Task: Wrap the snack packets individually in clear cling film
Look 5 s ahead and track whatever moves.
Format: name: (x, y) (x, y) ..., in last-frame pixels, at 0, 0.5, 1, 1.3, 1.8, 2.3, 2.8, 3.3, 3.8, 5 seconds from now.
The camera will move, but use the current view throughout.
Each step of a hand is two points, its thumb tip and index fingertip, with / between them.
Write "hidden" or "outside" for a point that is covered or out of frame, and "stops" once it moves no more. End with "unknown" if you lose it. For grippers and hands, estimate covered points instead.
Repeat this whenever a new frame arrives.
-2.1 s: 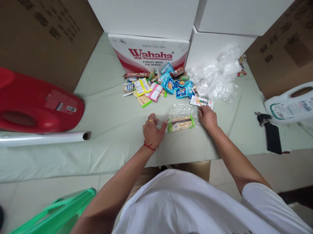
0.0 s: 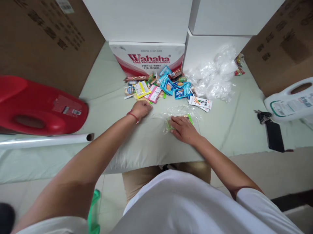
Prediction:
green-ended snack bar packet: (182, 118) (183, 118) (176, 122) (180, 123) (181, 123) (174, 125) (175, 126) (175, 128) (175, 128) (177, 126)
clear cling film sheet: (170, 117) (179, 113) (174, 117) (175, 117) (174, 118) (170, 122) (171, 125) (172, 128) (173, 128) (180, 123)
left hand: (152, 106)/(151, 108) (178, 131)/(180, 128) (174, 127)/(172, 118) (174, 129)/(172, 118) (174, 130)/(172, 119) (174, 130)/(172, 121) (158, 125)/(152, 110) (148, 148)/(150, 151) (163, 132)/(161, 132) (174, 135)/(177, 124)
right hand: (171, 131)/(167, 122) (170, 130)/(162, 124) (180, 120)/(177, 114) (192, 106)/(193, 106) (171, 110)/(172, 109) (173, 121)/(174, 122) (175, 131)/(172, 132) (177, 132)/(173, 132) (177, 131)/(172, 126) (194, 113)/(193, 112)

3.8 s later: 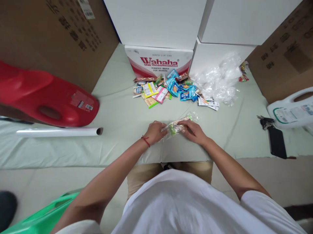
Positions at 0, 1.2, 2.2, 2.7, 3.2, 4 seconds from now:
clear cling film sheet: (177, 127) (184, 123) (183, 124) (174, 123) (179, 123) (173, 129)
left hand: (168, 130)/(166, 130) (178, 134)/(181, 124) (178, 136)/(182, 125) (174, 140)/(179, 126) (173, 133)/(179, 126) (169, 130)/(170, 118)
right hand: (182, 130)/(177, 125) (198, 114)/(197, 113) (191, 117)/(190, 120) (176, 125)/(173, 122) (170, 142)/(167, 132) (175, 131)/(172, 121)

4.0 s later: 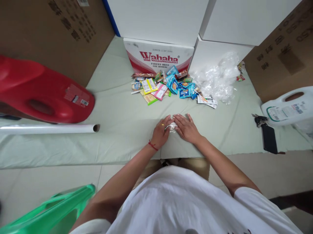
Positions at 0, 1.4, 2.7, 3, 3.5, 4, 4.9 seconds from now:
green-ended snack bar packet: (173, 125) (175, 130) (250, 80) stops
clear cling film sheet: (173, 126) (175, 130) (250, 80) stops
clear cling film sheet: hidden hidden (213, 88) (213, 88) (207, 89) (214, 98) (191, 113)
small crumpled cling film piece: hidden hidden hidden hidden hidden (213, 99) (204, 110)
left hand: (169, 127)/(170, 115) (181, 124)/(178, 122) (146, 143)/(150, 139) (142, 147)/(147, 147) (143, 146)/(147, 147) (143, 146)/(147, 147) (181, 118)/(180, 119)
right hand: (175, 128)/(172, 118) (184, 131)/(181, 129) unknown

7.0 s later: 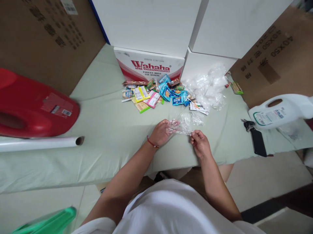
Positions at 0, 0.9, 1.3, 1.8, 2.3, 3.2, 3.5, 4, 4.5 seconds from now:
clear cling film sheet: (180, 126) (178, 129) (176, 131) (182, 130) (184, 132) (185, 131) (181, 129) (183, 133) (183, 139)
small crumpled cling film piece: (197, 120) (197, 120) (197, 120) (219, 121) (221, 90) (210, 80) hidden hidden hidden
left hand: (172, 124)/(168, 125) (175, 129)/(171, 119) (166, 120)/(166, 127) (162, 116)/(163, 124) (166, 120)/(166, 127) (164, 119)/(168, 123) (161, 116)/(168, 120) (165, 117)/(164, 116) (172, 137)/(174, 136)
right hand: (192, 132)/(194, 133) (183, 123)/(182, 124) (186, 123)/(188, 126) (214, 123)/(221, 121) (217, 92)/(222, 87) unknown

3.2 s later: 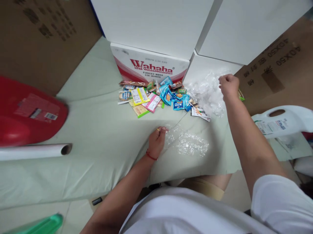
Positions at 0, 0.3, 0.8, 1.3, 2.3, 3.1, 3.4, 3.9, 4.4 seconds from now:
clear cling film sheet: (187, 141) (183, 139) (184, 142) (184, 148) (190, 158) (184, 141) (175, 133) (177, 129) (172, 142)
left hand: (165, 127)/(169, 131) (162, 125)/(168, 128) (165, 124)/(164, 123) (172, 146)/(174, 144) (191, 140)/(187, 137) (164, 134)/(158, 134) (153, 130)/(148, 131) (163, 133)/(159, 122) (156, 170)/(163, 170)

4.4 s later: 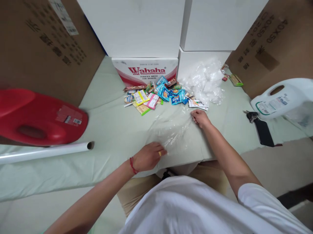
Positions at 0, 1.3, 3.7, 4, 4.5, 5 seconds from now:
clear cling film sheet: (172, 131) (171, 133) (166, 133) (163, 133) stops
left hand: (160, 154)/(166, 154) (154, 148)/(156, 129) (159, 125)/(159, 116) (153, 127)/(154, 119) (155, 131)/(156, 123) (155, 131)/(156, 123)
right hand: (188, 112)/(192, 114) (160, 167)/(152, 161) (199, 165)/(193, 165) (187, 139)/(184, 129) (170, 111)/(168, 109) (157, 105)/(159, 97)

